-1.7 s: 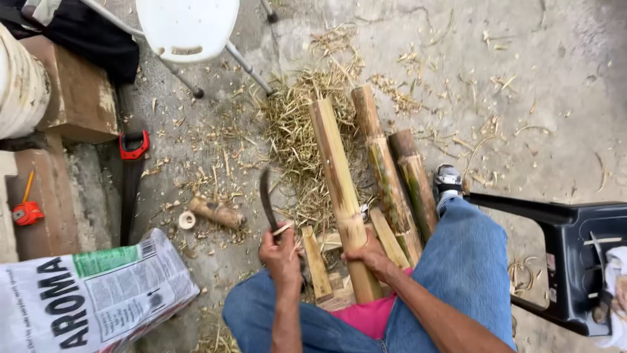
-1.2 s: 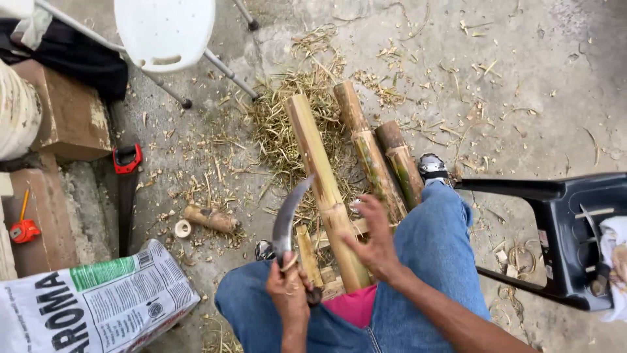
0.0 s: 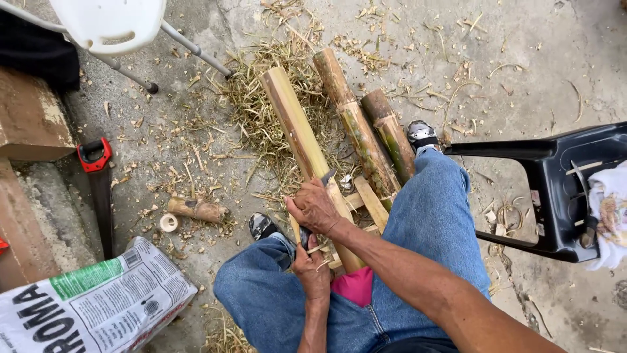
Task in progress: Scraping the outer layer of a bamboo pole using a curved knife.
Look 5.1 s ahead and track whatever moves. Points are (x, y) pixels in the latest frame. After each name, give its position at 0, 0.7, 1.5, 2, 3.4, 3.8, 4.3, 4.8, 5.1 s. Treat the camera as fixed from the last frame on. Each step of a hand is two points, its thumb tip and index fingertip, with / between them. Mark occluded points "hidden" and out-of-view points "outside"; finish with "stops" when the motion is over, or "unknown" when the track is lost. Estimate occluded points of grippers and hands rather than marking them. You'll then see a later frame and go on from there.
curved knife: (306, 231) (309, 258) (303, 222) (300, 243) (308, 219) (305, 241) (308, 228) (306, 250) (305, 231)
left hand: (313, 236)/(315, 238) (316, 269)/(323, 274) (310, 227)/(313, 236) (310, 246)/(311, 249) (316, 234)/(318, 244) (315, 251)/(319, 258) (315, 237)/(316, 246) (318, 266)/(322, 279) (314, 239)/(316, 250)
right hand: (286, 200)/(300, 210) (290, 232)/(310, 241) (283, 190)/(299, 201) (280, 212)/(296, 222) (288, 196)/(299, 199) (282, 211)/(302, 220) (289, 196)/(306, 204) (292, 223)/(296, 223) (284, 203)/(301, 209)

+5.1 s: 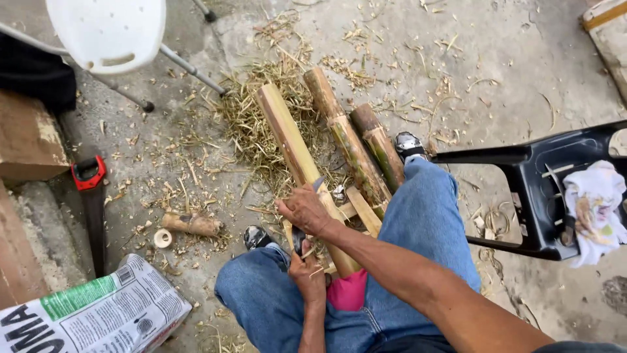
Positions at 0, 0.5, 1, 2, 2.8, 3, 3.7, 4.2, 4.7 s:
curved knife: (299, 235) (303, 245) (303, 256) (310, 207) (312, 208) (309, 188) (306, 199) (286, 130) (298, 161)
left hand: (308, 243)/(311, 255) (312, 250)/(315, 256) (314, 263)/(321, 271) (327, 212)/(297, 212) (326, 213)/(297, 210) (325, 188)/(298, 189) (289, 189)/(284, 183) (263, 116)/(263, 121) (279, 139)/(281, 142)
right hand: (278, 207)/(295, 214) (285, 215)/(306, 227) (280, 230)/(303, 240) (337, 176)/(336, 189) (338, 181)/(336, 190) (335, 158)/(332, 169) (341, 169)/(339, 178) (323, 90)/(321, 104) (332, 139)/(327, 147)

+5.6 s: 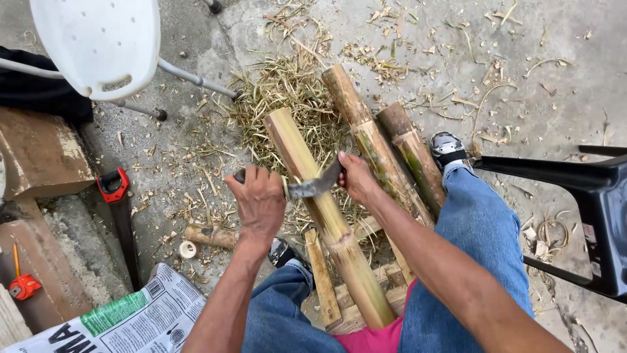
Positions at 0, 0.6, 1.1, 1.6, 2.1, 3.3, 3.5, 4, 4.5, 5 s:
curved knife: (302, 189) (219, 157) (291, 259) (344, 312) (344, 305) (340, 297) (315, 251) (315, 261) (311, 255) (268, 163)
pale scraped bamboo pole: (327, 216) (327, 216) (334, 221) (338, 239) stops
left hand: (280, 176)/(274, 188) (241, 182)/(237, 198) (280, 262)/(271, 267) (324, 305)/(320, 306) (327, 300)/(319, 305) (317, 287)/(314, 291) (289, 247)/(289, 250) (289, 248)/(287, 256) (283, 247)/(282, 251) (238, 156)/(240, 162)
right hand: (341, 153)/(335, 163) (340, 233)/(355, 209) (343, 295)/(352, 253) (392, 267)/(389, 277) (390, 260)/(387, 269) (388, 255)/(387, 268) (358, 206)/(355, 217) (356, 215)/(354, 227) (352, 210)/(350, 221) (306, 112)/(304, 127)

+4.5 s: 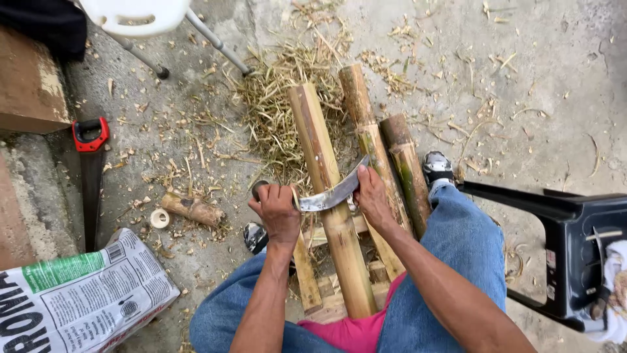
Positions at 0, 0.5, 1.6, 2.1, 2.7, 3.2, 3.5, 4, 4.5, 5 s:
curved knife: (315, 202) (291, 110) (331, 260) (338, 262) (342, 268) (341, 268) (337, 250) (335, 239) stops
left hand: (293, 188)/(290, 192) (266, 95)/(265, 102) (317, 247)/(309, 252) (320, 250)/(314, 257) (326, 257)/(322, 262) (326, 257)/(317, 259) (313, 237)/(309, 242) (310, 234)/(309, 233) (307, 227)/(308, 231) (314, 232)/(307, 236)
right hand: (361, 168)/(355, 181) (339, 69)/(330, 86) (377, 226)/(373, 238) (382, 228)/(376, 240) (387, 234)/(379, 246) (385, 231)/(381, 242) (381, 214)/(374, 225) (380, 205)/(374, 218) (382, 210)/(374, 219) (374, 206)/(371, 221)

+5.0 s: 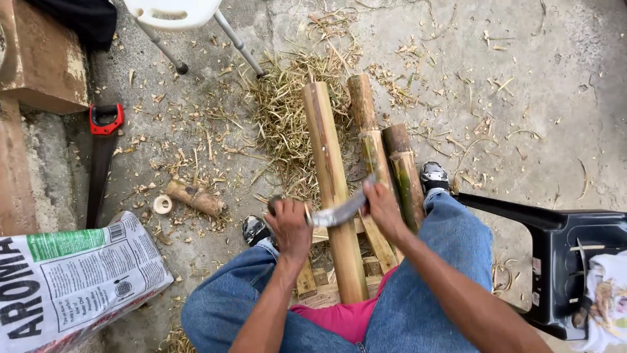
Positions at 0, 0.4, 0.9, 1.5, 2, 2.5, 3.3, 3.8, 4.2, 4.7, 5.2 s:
curved knife: (327, 217) (319, 205) (324, 223) (324, 221) (320, 217) (321, 215) (294, 118) (308, 195) (307, 187) (289, 101) (308, 205)
left hand: (310, 205)/(303, 208) (298, 194)/(295, 195) (301, 213)/(300, 211) (303, 207)/(300, 212) (298, 202)/(298, 204) (304, 204)/(300, 209) (282, 107)/(275, 117) (293, 182)/(290, 192) (289, 174)/(287, 184) (268, 94)/(268, 104) (292, 188)/(291, 198)
right hand: (367, 183)/(364, 199) (360, 173)/(357, 184) (364, 193)/(360, 203) (360, 192)/(357, 201) (360, 189)/(357, 201) (356, 182)/(353, 193) (331, 77)/(325, 91) (341, 157)/(341, 170) (338, 150)/(338, 163) (323, 60)/(325, 71) (337, 170)/(339, 179)

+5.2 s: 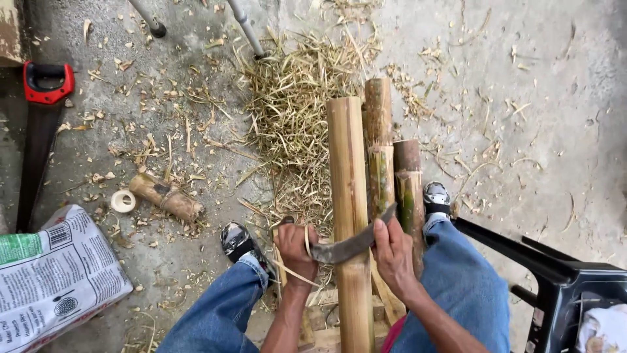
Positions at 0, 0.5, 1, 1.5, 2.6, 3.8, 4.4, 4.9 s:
curved knife: (335, 252) (319, 110) (335, 266) (322, 142) (329, 203) (334, 185) (340, 223) (339, 192)
left hand: (313, 223)/(310, 234) (301, 105)/(297, 115) (313, 240)/(308, 247) (300, 122)/(296, 130) (308, 178)/(302, 186) (314, 163)/(310, 167) (328, 204)/(321, 204) (320, 164)/(313, 172)
right hand: (380, 221)/(376, 227) (368, 62)/(363, 80) (387, 243)/(377, 250) (383, 106)/(369, 119) (384, 176)/(374, 187) (394, 160)/(380, 169) (389, 207)/(389, 201) (396, 175)/(390, 176)

